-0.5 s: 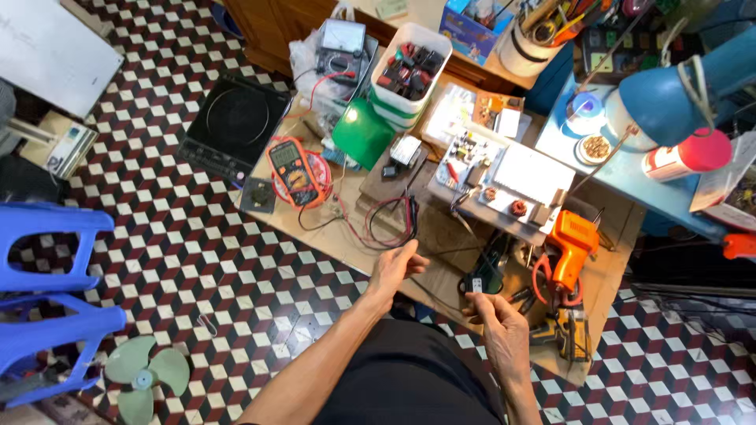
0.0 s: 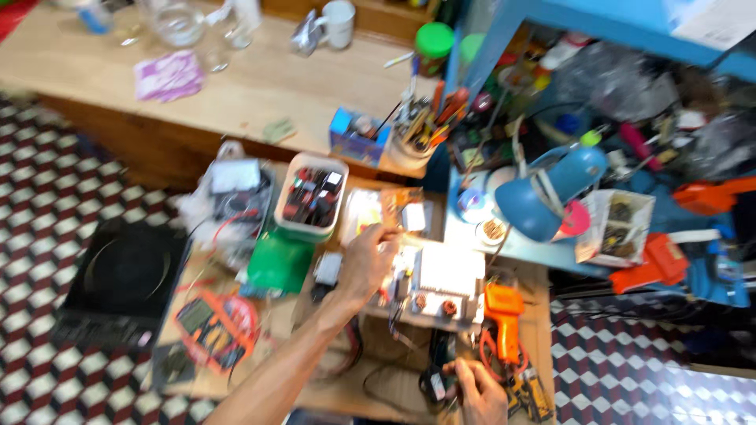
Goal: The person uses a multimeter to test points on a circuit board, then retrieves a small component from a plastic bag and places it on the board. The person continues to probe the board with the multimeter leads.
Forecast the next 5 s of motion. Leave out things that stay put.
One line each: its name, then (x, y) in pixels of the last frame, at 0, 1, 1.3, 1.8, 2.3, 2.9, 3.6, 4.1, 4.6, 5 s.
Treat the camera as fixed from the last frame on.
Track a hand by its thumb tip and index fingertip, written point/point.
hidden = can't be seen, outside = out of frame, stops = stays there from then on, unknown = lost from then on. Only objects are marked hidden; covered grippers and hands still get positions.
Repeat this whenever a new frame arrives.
black power cord with plug and inline switch: (435, 385) hidden hidden (472, 182) (451, 356) (438, 375) (430, 359) (420, 369) stops
left hand: (397, 239)/(398, 231) (484, 167)/(484, 169) (483, 169)/(481, 162) (478, 180)/(474, 169) (457, 231)/(447, 218) (432, 423)/(425, 408) (396, 314)/(393, 324) (404, 307)/(403, 313) (404, 305)/(395, 307) (408, 312)/(402, 320)
right hand: (462, 363)/(451, 366) (619, 247)/(604, 240) (611, 235)/(592, 228) (589, 308)/(571, 301) (585, 339)/(555, 339) (542, 389)/(530, 388) (479, 337)/(479, 335) (441, 312)/(432, 321) stops

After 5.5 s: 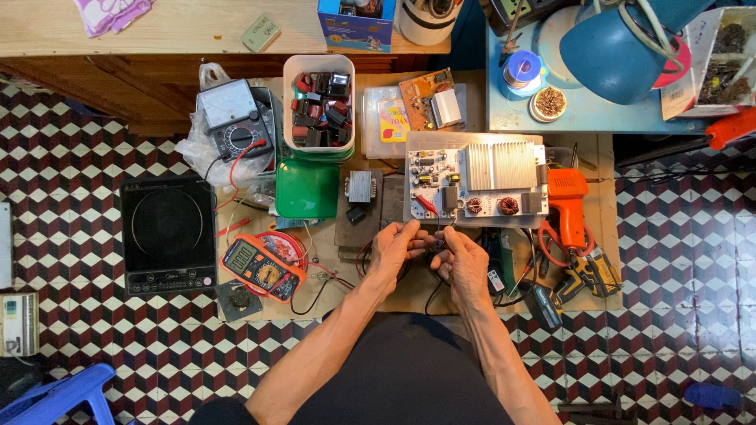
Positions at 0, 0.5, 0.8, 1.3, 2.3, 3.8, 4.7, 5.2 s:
black power cord with plug and inline switch: (438, 276) (433, 284) (436, 279) (441, 277) (444, 285) (426, 259) stops
white circuit board with heatsink: (476, 179) (478, 178) (481, 177) (485, 176) (483, 177) (448, 162) (438, 156) (433, 157)
left hand: (415, 223)/(417, 230) (416, 220)/(417, 223) (418, 215)/(426, 220) (422, 215)/(429, 226) (415, 213)/(426, 224) (391, 169)/(395, 181) (378, 162)/(388, 172) (381, 175)/(383, 183)
right hand: (450, 228)/(438, 235) (432, 210)/(441, 199) (434, 205)/(441, 207) (449, 215)/(448, 207) (436, 237)/(446, 212) (431, 191)/(419, 207) (428, 182)/(409, 205) (426, 185)/(407, 208)

